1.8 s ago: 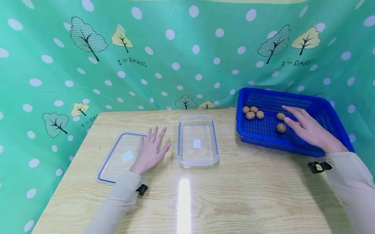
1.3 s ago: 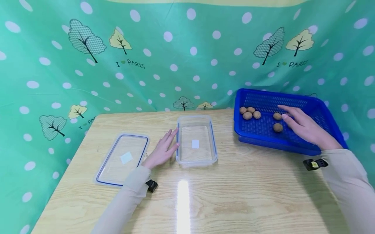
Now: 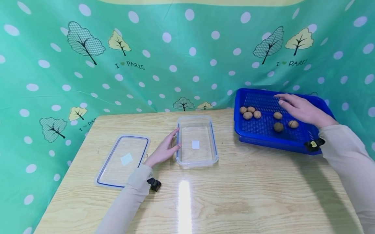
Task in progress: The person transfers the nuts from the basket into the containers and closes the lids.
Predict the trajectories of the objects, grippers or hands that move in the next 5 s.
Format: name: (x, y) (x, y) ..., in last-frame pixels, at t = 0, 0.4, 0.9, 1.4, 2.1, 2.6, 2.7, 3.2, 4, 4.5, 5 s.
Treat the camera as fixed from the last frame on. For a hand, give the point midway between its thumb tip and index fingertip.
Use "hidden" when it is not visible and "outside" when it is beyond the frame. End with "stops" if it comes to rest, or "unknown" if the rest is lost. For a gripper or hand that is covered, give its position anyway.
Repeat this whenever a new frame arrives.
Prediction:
brown walnut: (278, 127) (278, 127) (278, 127) (278, 127) (276, 127) (276, 124) (276, 122) (274, 116) (260, 111) (246, 113) (231, 114)
right hand: (277, 99) (279, 99) (279, 106) (280, 112) (277, 126) (276, 123) (277, 120) (275, 114) (261, 108) (246, 110) (230, 112)

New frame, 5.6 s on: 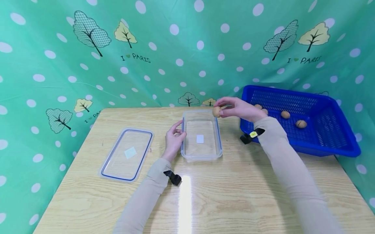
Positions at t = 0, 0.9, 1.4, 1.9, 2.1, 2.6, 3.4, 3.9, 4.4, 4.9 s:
brown walnut: (217, 112) (193, 118) (189, 120) (190, 121) stops
right hand: (215, 109) (190, 116) (186, 118) (190, 119) (190, 119) (192, 117) (200, 122) (210, 126) (220, 125) (248, 116)

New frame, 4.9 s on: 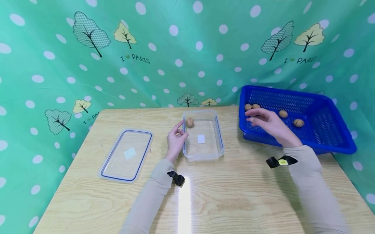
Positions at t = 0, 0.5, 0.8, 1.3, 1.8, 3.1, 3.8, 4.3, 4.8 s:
brown walnut: (299, 123) (299, 123) (299, 123) (299, 123) (299, 123) (299, 121) (280, 121) (269, 120) (258, 118)
right hand: (247, 115) (270, 111) (275, 109) (289, 103) (292, 99) (295, 114) unknown

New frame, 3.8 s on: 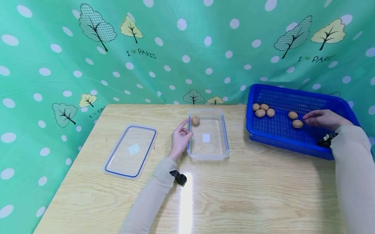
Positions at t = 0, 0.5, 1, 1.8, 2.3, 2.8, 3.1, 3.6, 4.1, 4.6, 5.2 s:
brown walnut: (291, 123) (278, 122) (267, 119) (264, 118) (265, 109) (269, 102) (272, 99) (264, 100) (249, 105) (231, 108) (210, 106)

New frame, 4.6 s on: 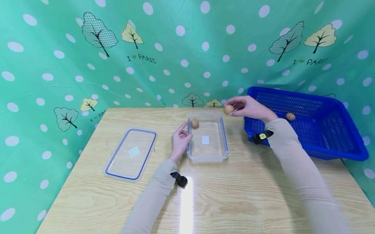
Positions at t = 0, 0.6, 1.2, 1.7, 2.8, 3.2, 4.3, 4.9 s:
brown walnut: (229, 109) (209, 108) (202, 110) (202, 117) (206, 123) stops
right hand: (226, 109) (205, 108) (199, 110) (199, 117) (201, 120) (202, 118) (221, 116) (244, 108)

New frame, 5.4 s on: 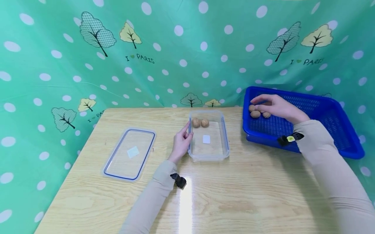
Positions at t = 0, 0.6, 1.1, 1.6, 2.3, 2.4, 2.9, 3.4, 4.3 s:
brown walnut: (288, 116) (288, 116) (288, 116) (288, 116) (286, 117) (286, 117) (283, 118) (277, 119) (270, 111)
right hand: (253, 104) (267, 102) (278, 106) (283, 107) (285, 112) (284, 113) (281, 117) (277, 118) (268, 109)

